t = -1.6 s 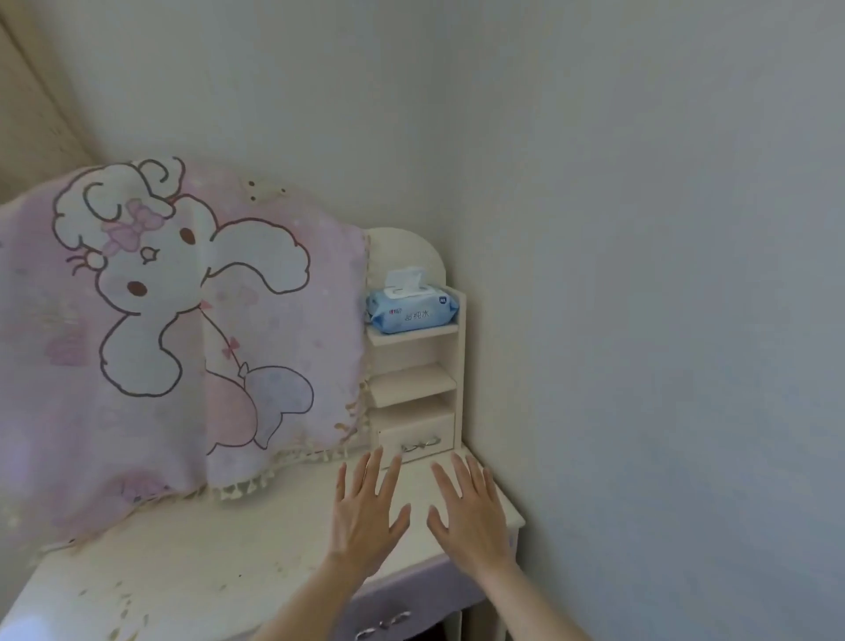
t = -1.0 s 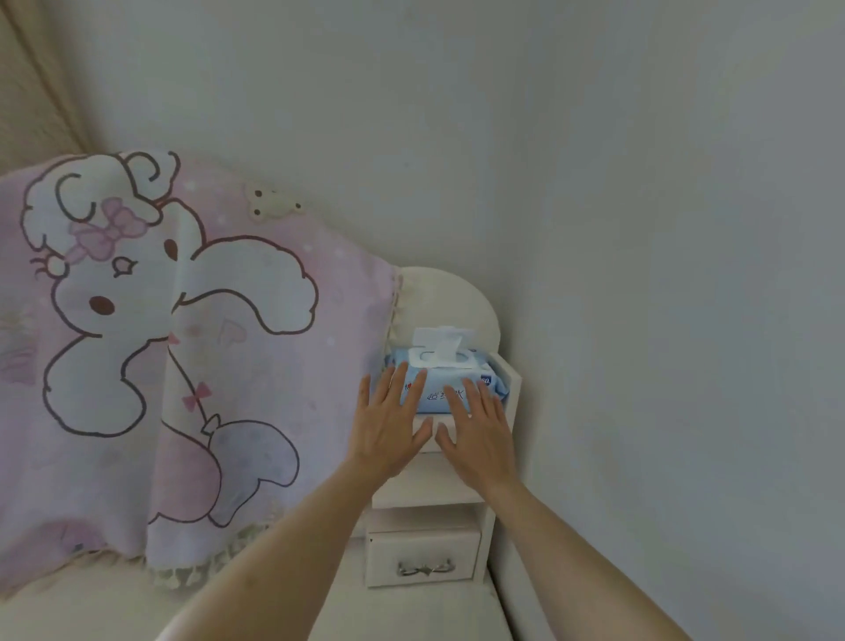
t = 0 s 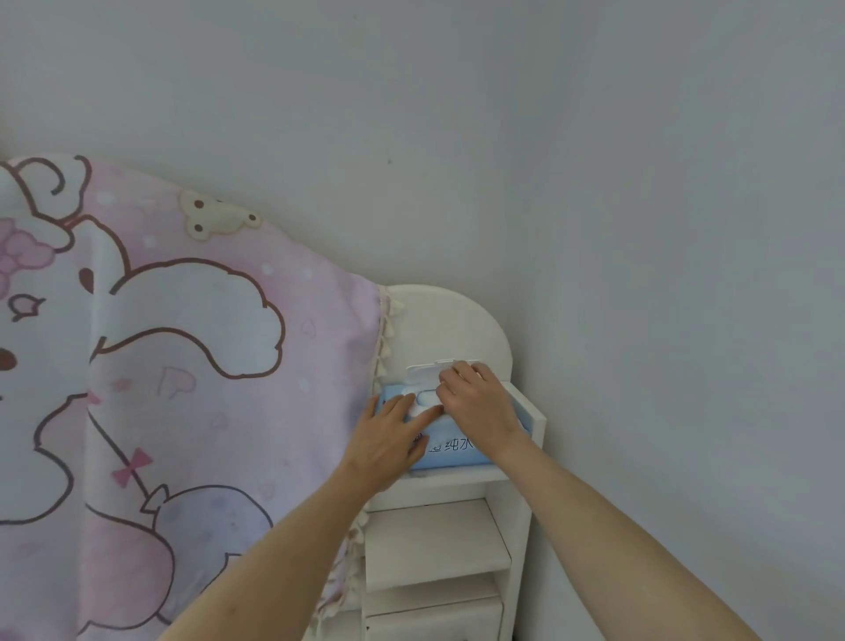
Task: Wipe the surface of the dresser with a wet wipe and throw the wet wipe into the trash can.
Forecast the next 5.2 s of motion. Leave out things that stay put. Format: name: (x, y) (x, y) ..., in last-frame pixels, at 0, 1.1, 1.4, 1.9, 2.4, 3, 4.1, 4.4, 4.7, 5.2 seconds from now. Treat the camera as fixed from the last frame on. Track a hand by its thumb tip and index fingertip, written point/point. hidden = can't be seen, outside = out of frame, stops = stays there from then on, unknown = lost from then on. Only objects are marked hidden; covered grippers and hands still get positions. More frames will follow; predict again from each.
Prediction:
white wet wipe: (446, 394) (483, 303) (434, 566) outside outside outside outside outside outside outside
left hand: (422, 434)/(433, 407) (423, 434)/(442, 411) (362, 487)/(381, 451) outside outside outside outside outside outside outside
right hand: (458, 395)/(453, 401) (533, 204)/(516, 207) (418, 446)/(409, 449) outside outside outside outside outside outside outside

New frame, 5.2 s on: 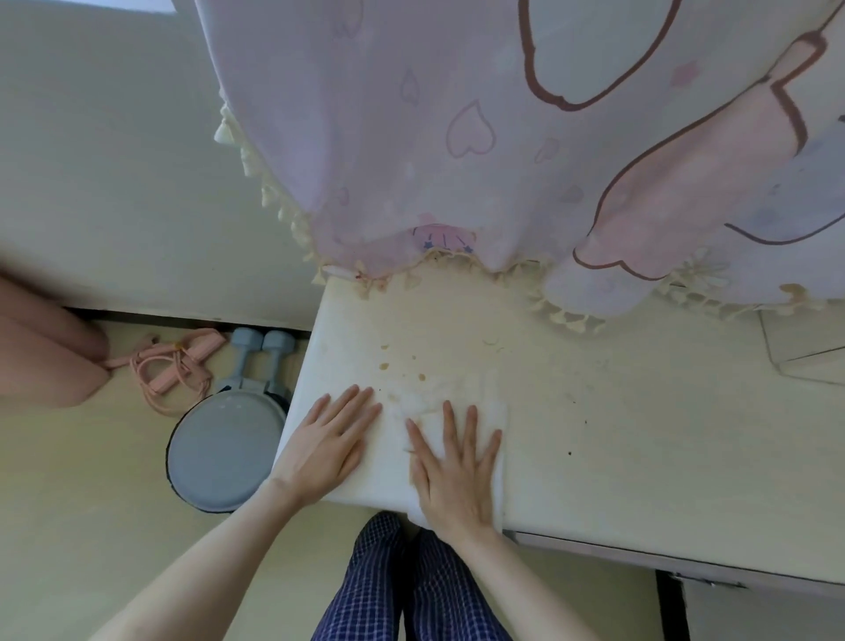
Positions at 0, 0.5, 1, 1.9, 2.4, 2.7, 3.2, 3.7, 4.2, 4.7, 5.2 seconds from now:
white wet wipe: (456, 443) (462, 415) (406, 361) (375, 409) (522, 470) (501, 399) (608, 481) (467, 463) (415, 477) (162, 577) outside
left hand: (363, 431)/(372, 402) (365, 433)/(373, 402) (337, 429)/(335, 389) (304, 407)/(297, 379) (438, 407)/(429, 384) (443, 409)/(427, 388) (452, 415)/(435, 392) (444, 529)/(452, 456) (374, 486)/(382, 469) outside/(193, 553) outside
right hand: (415, 454)/(415, 416) (429, 420)/(430, 391) (356, 344)/(356, 318) (327, 417)/(314, 390) (543, 446)/(565, 421) (470, 387)/(461, 356) (587, 440)/(593, 416) (464, 537)/(489, 464) (426, 497)/(423, 455) (180, 567)/(154, 552) outside

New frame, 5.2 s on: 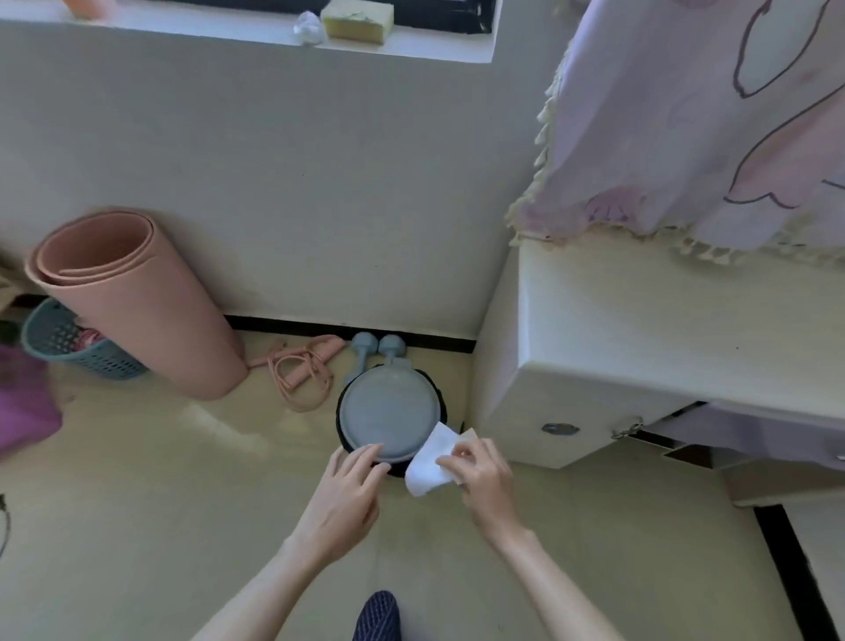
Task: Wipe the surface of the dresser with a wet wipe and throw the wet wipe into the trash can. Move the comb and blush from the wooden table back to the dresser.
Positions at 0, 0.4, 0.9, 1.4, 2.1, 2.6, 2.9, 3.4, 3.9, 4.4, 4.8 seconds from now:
white wet wipe: (434, 459) (422, 489) (433, 478) (431, 484) (404, 429) hidden hidden hidden hidden hidden hidden
round gray-blue trash can lid: (389, 412) (389, 412) (389, 412) (388, 420) (388, 389) (387, 416) (388, 421) (389, 413) (389, 413) hidden hidden
left hand: (366, 493)/(382, 473) (369, 515)/(385, 485) (393, 474)/(398, 455) (397, 455)/(402, 444) (399, 409)/(398, 402) (398, 448)/(396, 440) (397, 459)/(398, 448) (416, 477)/(416, 445) (680, 456)/(675, 392) outside unknown
right hand: (460, 484)/(441, 470) (453, 505)/(441, 498) (445, 487)/(445, 479) (444, 470)/(437, 462) (410, 429)/(408, 416) (449, 457)/(449, 432) (430, 460)/(418, 437) (448, 471)/(456, 438) (726, 466)/(782, 420) unknown

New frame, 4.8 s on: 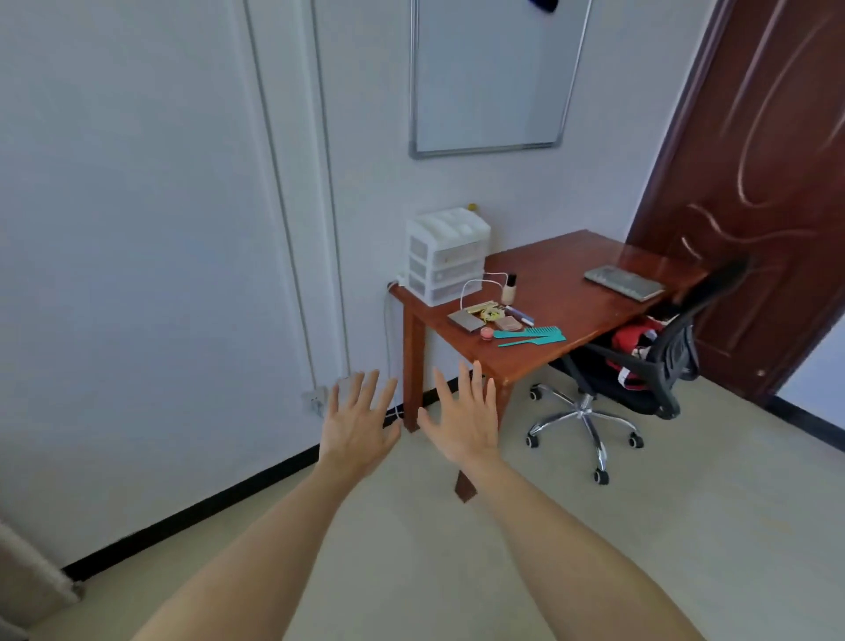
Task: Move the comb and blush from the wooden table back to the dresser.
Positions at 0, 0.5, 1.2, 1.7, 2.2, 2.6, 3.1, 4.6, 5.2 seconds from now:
pair of teal combs: (531, 336) (531, 336) (531, 336) (531, 336) (535, 331) (536, 334) (534, 332) (365, 294) (56, 438)
small round pink blush pot: (486, 333) (486, 333) (486, 333) hidden hidden hidden hidden (359, 316) (50, 483)
left hand: (404, 413)/(392, 371) (479, 346)/(475, 318) (484, 333)/(491, 319) (474, 350)/(486, 341) (490, 337)/(504, 326) (492, 334)/(503, 323) (496, 329)/(505, 321) (368, 337)/(358, 317) (80, 500)/(52, 495)
right hand: (420, 403)/(437, 362) (486, 359)/(502, 339) (500, 334)/(516, 329) (521, 331)/(544, 332) (526, 336)/(550, 331) (529, 331)/(558, 336) (528, 335)/(549, 337) (373, 309)/(367, 299) (56, 447)/(35, 441)

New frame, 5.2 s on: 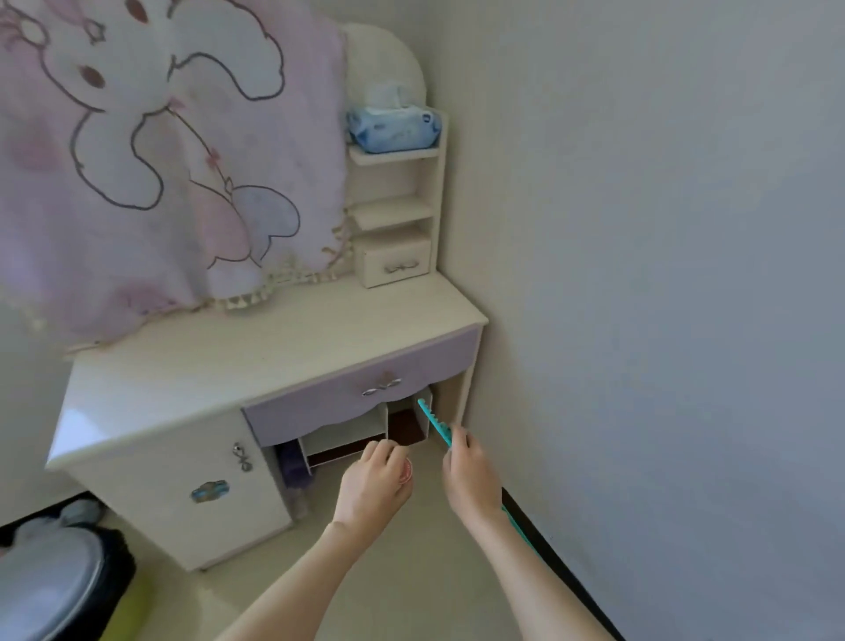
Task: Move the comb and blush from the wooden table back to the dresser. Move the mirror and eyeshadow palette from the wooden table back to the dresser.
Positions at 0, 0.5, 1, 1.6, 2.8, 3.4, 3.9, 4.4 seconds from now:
pair of teal combs: (452, 443) (398, 319) (367, 306) (361, 315) stops
small round pink blush pot: (407, 470) (372, 345) (346, 322) stops
left hand: (408, 497)/(402, 475) (376, 366)/(370, 348) (348, 336)/(344, 324) (349, 331)/(345, 319) (397, 309)/(400, 296) (618, 565)/(631, 560) outside outside
right hand: (449, 444)/(455, 421) (401, 329)/(403, 308) (369, 311)/(375, 294) (361, 314)/(368, 302) (413, 303)/(427, 298) (614, 584)/(662, 619) outside unknown

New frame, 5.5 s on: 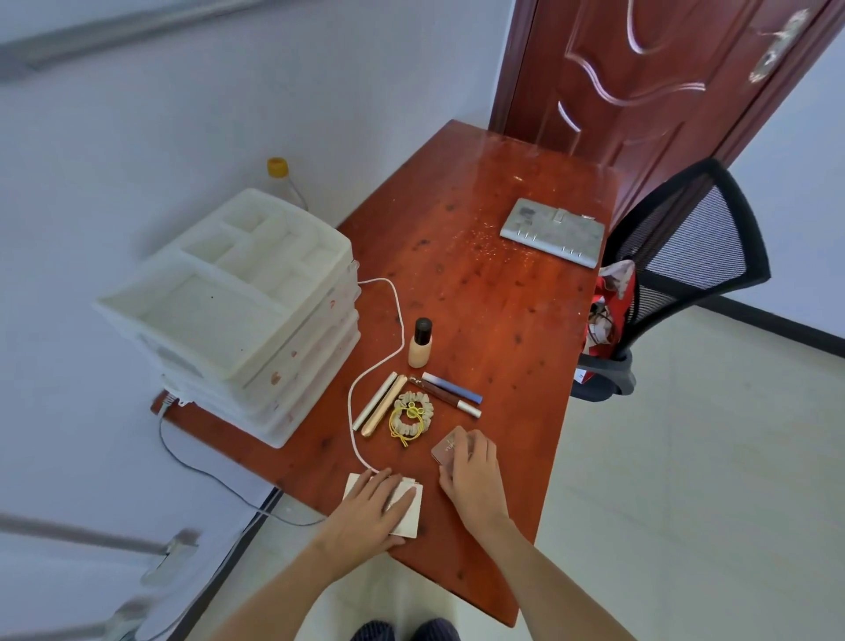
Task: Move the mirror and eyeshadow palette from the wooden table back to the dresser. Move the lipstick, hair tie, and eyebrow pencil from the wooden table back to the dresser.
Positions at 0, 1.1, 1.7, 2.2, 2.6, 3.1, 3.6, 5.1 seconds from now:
flat silver rectangular mirror: (384, 504) outside hidden hidden hidden hidden hidden hidden
small pink-brown eyeshadow palette: (450, 448) (236, 600) hidden hidden hidden hidden hidden hidden
left hand: (397, 557)/(408, 493) outside unknown
right hand: (442, 482)/(455, 442) outside/(198, 622) unknown

